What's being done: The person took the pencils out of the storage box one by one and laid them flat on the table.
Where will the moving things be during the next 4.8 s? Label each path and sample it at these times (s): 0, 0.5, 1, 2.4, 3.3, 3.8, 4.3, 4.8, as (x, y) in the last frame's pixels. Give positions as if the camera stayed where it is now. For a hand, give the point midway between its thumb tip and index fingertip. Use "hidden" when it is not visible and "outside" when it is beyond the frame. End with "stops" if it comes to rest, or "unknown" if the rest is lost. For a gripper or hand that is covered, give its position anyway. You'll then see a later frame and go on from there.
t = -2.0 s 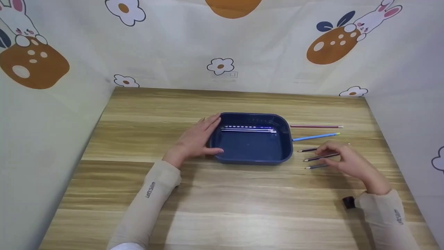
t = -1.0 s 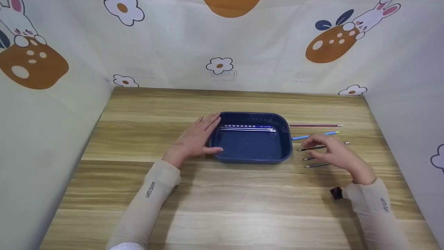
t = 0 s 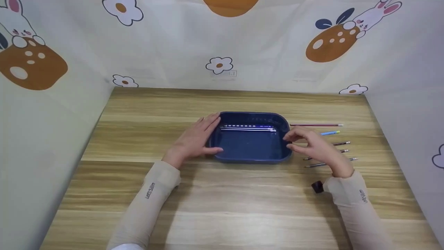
dark purple striped pencil: (248, 130) (248, 130) (248, 130) (249, 134) (246, 145) (248, 142) (248, 142) (256, 144)
right hand: (283, 146) (271, 142) (258, 137) (251, 137) (247, 146) (248, 144) (250, 144) (259, 146)

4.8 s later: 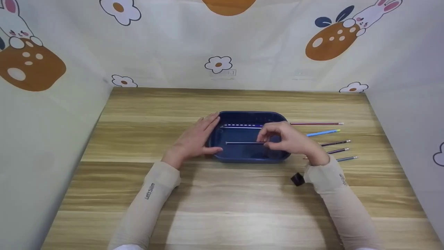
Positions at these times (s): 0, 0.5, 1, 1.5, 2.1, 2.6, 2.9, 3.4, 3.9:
dark purple striped pencil: (256, 143) (274, 145) (293, 150) (313, 157) (332, 169) (334, 176) (335, 172) (337, 169) (337, 169)
right hand: (259, 145) (276, 148) (295, 154) (315, 161) (336, 174) (337, 179) (337, 175) (337, 171) (338, 170)

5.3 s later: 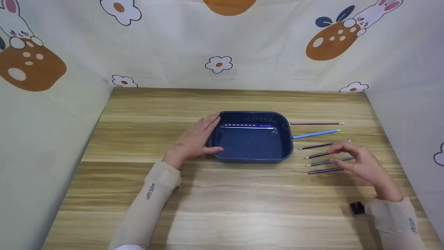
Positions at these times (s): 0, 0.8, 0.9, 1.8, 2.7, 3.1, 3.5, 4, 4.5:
right hand: (327, 159) (316, 151) (315, 150) (294, 145) (265, 136) (255, 134) (249, 134) (245, 136) (251, 136)

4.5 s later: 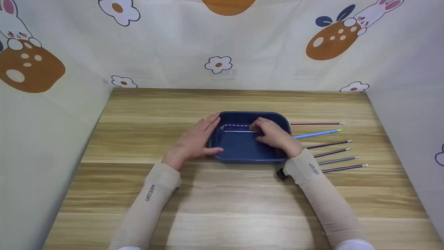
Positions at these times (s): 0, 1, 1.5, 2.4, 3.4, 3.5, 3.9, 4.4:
gray-blue pencil: (250, 132) (251, 144) (252, 142) (265, 144) (294, 157) (297, 159) (308, 164) (326, 175)
right hand: (251, 136) (249, 144) (251, 144) (266, 146) (295, 160) (297, 161) (308, 167) (324, 177)

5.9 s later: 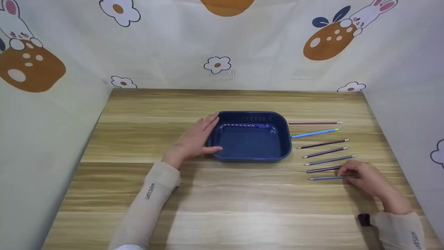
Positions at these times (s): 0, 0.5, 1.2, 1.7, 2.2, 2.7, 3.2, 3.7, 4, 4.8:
right hand: (340, 180) (341, 177) (343, 173) (339, 169) (333, 164) (329, 160) (321, 155) (305, 147) (293, 143) (263, 132)

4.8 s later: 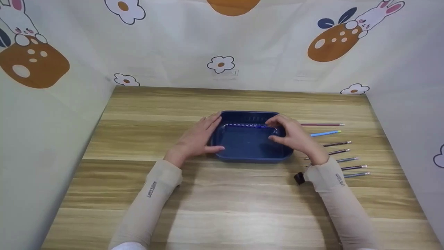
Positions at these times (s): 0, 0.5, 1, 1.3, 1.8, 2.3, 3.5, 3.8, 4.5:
purple pencil with white dots: (249, 125) (249, 125) (249, 128) (250, 134) (251, 139) (254, 139) (285, 124) (307, 124) (325, 108)
right hand: (265, 133) (259, 130) (258, 135) (260, 138) (260, 141) (265, 142) (307, 119) (323, 109) (349, 99)

